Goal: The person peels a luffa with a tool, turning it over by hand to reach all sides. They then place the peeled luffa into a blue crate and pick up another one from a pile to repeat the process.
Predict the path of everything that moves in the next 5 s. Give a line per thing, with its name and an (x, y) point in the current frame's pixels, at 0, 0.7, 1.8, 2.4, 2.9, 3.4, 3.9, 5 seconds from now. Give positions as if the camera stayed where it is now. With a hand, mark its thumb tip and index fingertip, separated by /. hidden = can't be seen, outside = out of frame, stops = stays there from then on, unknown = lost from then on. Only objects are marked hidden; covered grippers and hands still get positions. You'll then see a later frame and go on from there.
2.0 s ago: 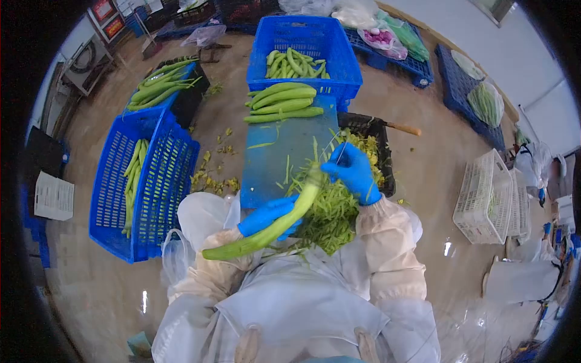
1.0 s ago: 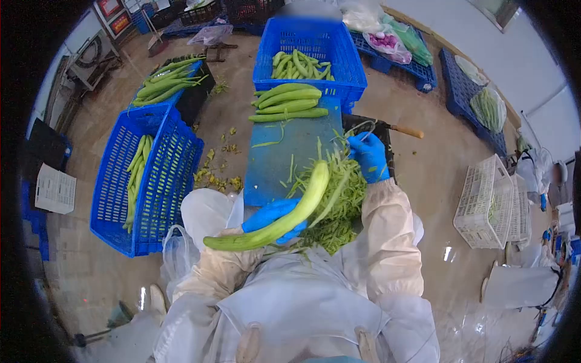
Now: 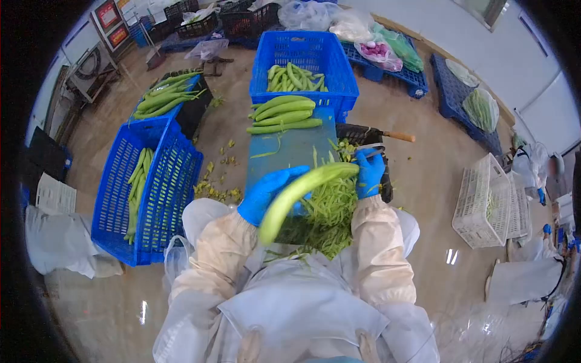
long curved luffa: (295, 189) (296, 195) (281, 199) (284, 198) (289, 197) (292, 193) (292, 194) (284, 171)
metal peeler: (368, 149) (332, 182) (345, 172) (371, 172) (333, 175) (308, 193) (350, 168) (375, 162)
left hand: (293, 175)/(308, 171) (301, 201)/(307, 186) (277, 190)/(289, 195) (275, 191)/(291, 199) (285, 210)/(293, 191) (290, 214)/(294, 188) (288, 215)/(289, 188) (271, 186)/(268, 162)
right hand: (359, 152)/(362, 151) (329, 182)/(329, 179) (338, 169)/(342, 171) (364, 164)/(366, 169) (321, 172)/(327, 174) (305, 187)/(312, 183) (338, 166)/(343, 167) (370, 163)/(373, 166)

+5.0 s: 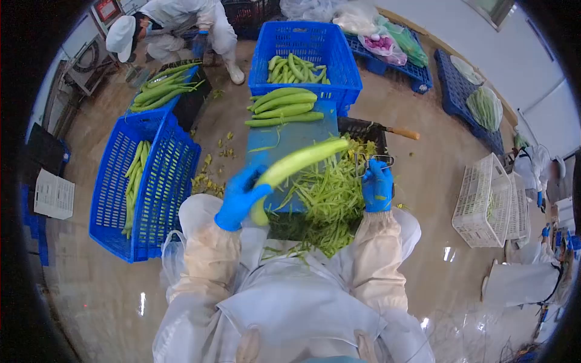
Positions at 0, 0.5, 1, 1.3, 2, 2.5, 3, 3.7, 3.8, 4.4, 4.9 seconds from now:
long curved luffa: (283, 169) (291, 193) (286, 197) (285, 204) (285, 204) (287, 207) (284, 218) (288, 218) (283, 209) (290, 224) (289, 214)
metal peeler: (379, 161) (312, 189) (329, 178) (378, 140) (349, 165) (370, 141) (361, 128) (361, 138) (331, 176) (349, 135) (351, 148)
left hand: (270, 185)/(267, 159) (288, 183)/(298, 188) (284, 187)/(294, 190) (284, 194)/(295, 196) (285, 195)/(298, 195) (285, 198)/(297, 195) (286, 205)/(298, 207) (290, 210)/(306, 207) (281, 196)/(299, 197) (286, 217)/(301, 217) (276, 211)/(295, 218)
right hand: (373, 161)/(377, 165) (310, 185)/(318, 182) (318, 175)/(326, 175) (371, 141)/(377, 146) (334, 165)/(342, 165) (353, 141)/(361, 143) (346, 135)/(353, 137) (349, 143)/(353, 145) (326, 180)/(332, 178) (335, 147)/(341, 146) (348, 148)/(353, 153)

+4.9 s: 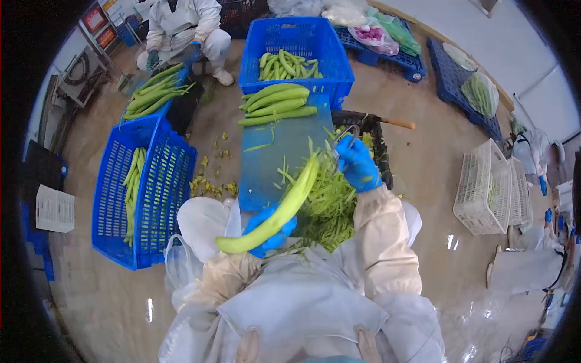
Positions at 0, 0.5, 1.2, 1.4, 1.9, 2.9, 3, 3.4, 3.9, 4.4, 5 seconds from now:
long curved luffa: (285, 212) (278, 212) (225, 166) (166, 168) (112, 164) hidden hidden hidden hidden hidden hidden
metal peeler: (344, 141) (317, 177) (353, 172) (362, 176) (353, 172) (344, 172) (345, 174) (353, 164) (360, 164) (364, 157) (344, 149)
thick tapered luffa: (278, 95) (278, 95) (278, 95) (278, 95) (278, 95) (278, 95) (278, 95) (278, 95) (284, 96) (273, 135) (292, 206)
left hand: (272, 210)/(291, 215) (280, 198)/(288, 199) (217, 165)/(230, 165) (157, 168)/(160, 160) (106, 170)/(110, 160) (263, 197)/(262, 190) (264, 193)/(264, 184) (264, 130)/(269, 123) (277, 95)/(280, 90) (272, 131)/(277, 128) (287, 192)/(301, 185)
right hand: (342, 142)/(347, 146) (307, 184)/(316, 181) (352, 165)/(357, 169) (360, 171)/(364, 175) (351, 170)/(353, 170) (336, 175)/(343, 172) (336, 173)/(343, 169) (342, 165)/(349, 163) (351, 164)/(357, 162) (352, 165)/(356, 164) (330, 156)/(335, 154)

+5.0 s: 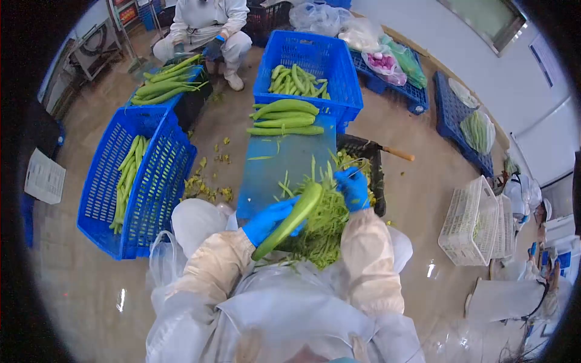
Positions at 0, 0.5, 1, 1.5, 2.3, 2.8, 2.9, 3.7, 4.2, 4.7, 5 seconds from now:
metal peeler: (350, 173) (339, 186) (365, 179) (355, 183) (296, 225) (314, 217) (298, 225) (349, 169) (319, 170) (288, 216) (324, 191)
thick tapered luffa: (292, 221) (289, 226) (294, 230) (292, 232) (284, 217) (283, 217) (282, 218) (271, 220) (268, 216) (272, 216) (276, 229)
left hand: (293, 207)/(305, 202) (293, 208)/(303, 212) (296, 216)/(306, 213) (299, 214)/(311, 219) (287, 197)/(298, 200) (286, 196)/(302, 198) (288, 196)/(302, 198) (274, 197)/(290, 201) (269, 192)/(283, 196) (276, 190)/(288, 193) (286, 204)/(299, 208)
right hand: (335, 178)/(340, 177) (328, 185)/(333, 186) (350, 178)/(354, 181) (345, 182)/(349, 183) (291, 231)/(296, 226) (306, 219)/(310, 216) (293, 228)/(298, 223) (338, 173)/(343, 173) (319, 171)/(324, 170) (286, 214)/(293, 213) (314, 190)/(319, 190)

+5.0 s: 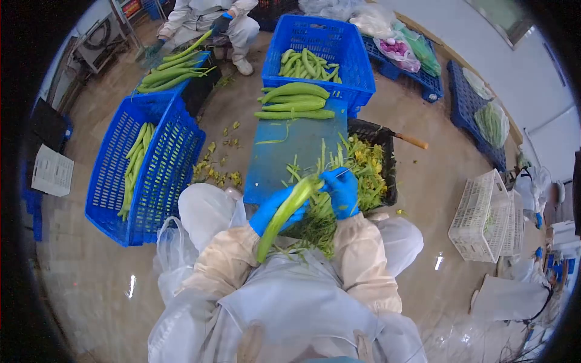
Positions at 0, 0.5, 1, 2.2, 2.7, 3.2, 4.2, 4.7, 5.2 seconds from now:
metal peeler: (333, 176) (308, 201) (363, 167) (351, 177) (312, 205) (368, 164) (359, 174) (329, 189) (330, 190)
thick tapered luffa: (282, 215) (287, 205) (289, 213) (285, 208) (291, 202) (289, 213) stops
left hand: (293, 189)/(306, 194) (292, 178)/(303, 169) (296, 191)/(309, 183) (293, 183)/(307, 186) (295, 177)/(307, 177) (296, 189)/(311, 194) (296, 192)/(308, 196) stops
right hand: (323, 175)/(328, 176) (306, 201)/(312, 197) (351, 164)/(355, 165) (342, 178)/(345, 179) (303, 213)/(307, 207) (355, 165)/(358, 167) (347, 171)/(350, 172) (320, 187)/(325, 187) (319, 191)/(323, 189)

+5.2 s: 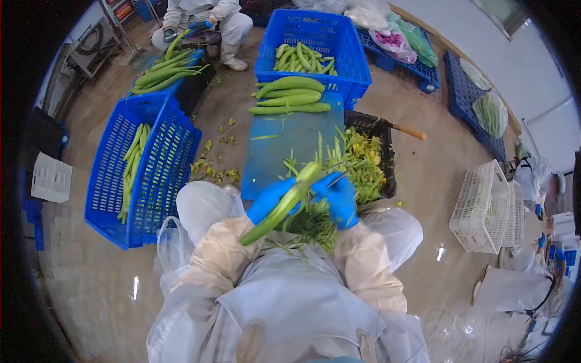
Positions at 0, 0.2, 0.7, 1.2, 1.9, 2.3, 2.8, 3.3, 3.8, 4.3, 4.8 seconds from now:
metal peeler: (327, 183) (364, 158) (366, 155) (360, 164) (372, 171) (357, 175) (381, 156) (367, 158) (351, 179) (385, 162) (335, 186)
thick tapered luffa: (284, 207) (286, 206) (286, 208) (283, 204) (297, 191) (302, 170) (299, 189) (313, 170) (312, 166) (331, 210) (307, 189)
left hand: (292, 183)/(303, 191) (293, 181)/(306, 190) (292, 182)/(306, 191) (289, 179)/(297, 194) (298, 181)/(302, 171) (308, 177)/(303, 153) (304, 181)/(309, 160) (312, 181)/(309, 157) (313, 177)/(303, 153) (320, 202)/(333, 194) (308, 170)/(320, 166)
right hand: (316, 185)/(320, 183) (349, 159)/(354, 159) (349, 157)/(353, 160) (345, 165)/(349, 164) (363, 165)/(365, 169) (354, 172)/(356, 171) (371, 152)/(373, 153) (362, 163)/(362, 163) (359, 174)/(360, 176) (379, 156)/(377, 158) (324, 198)/(330, 193)

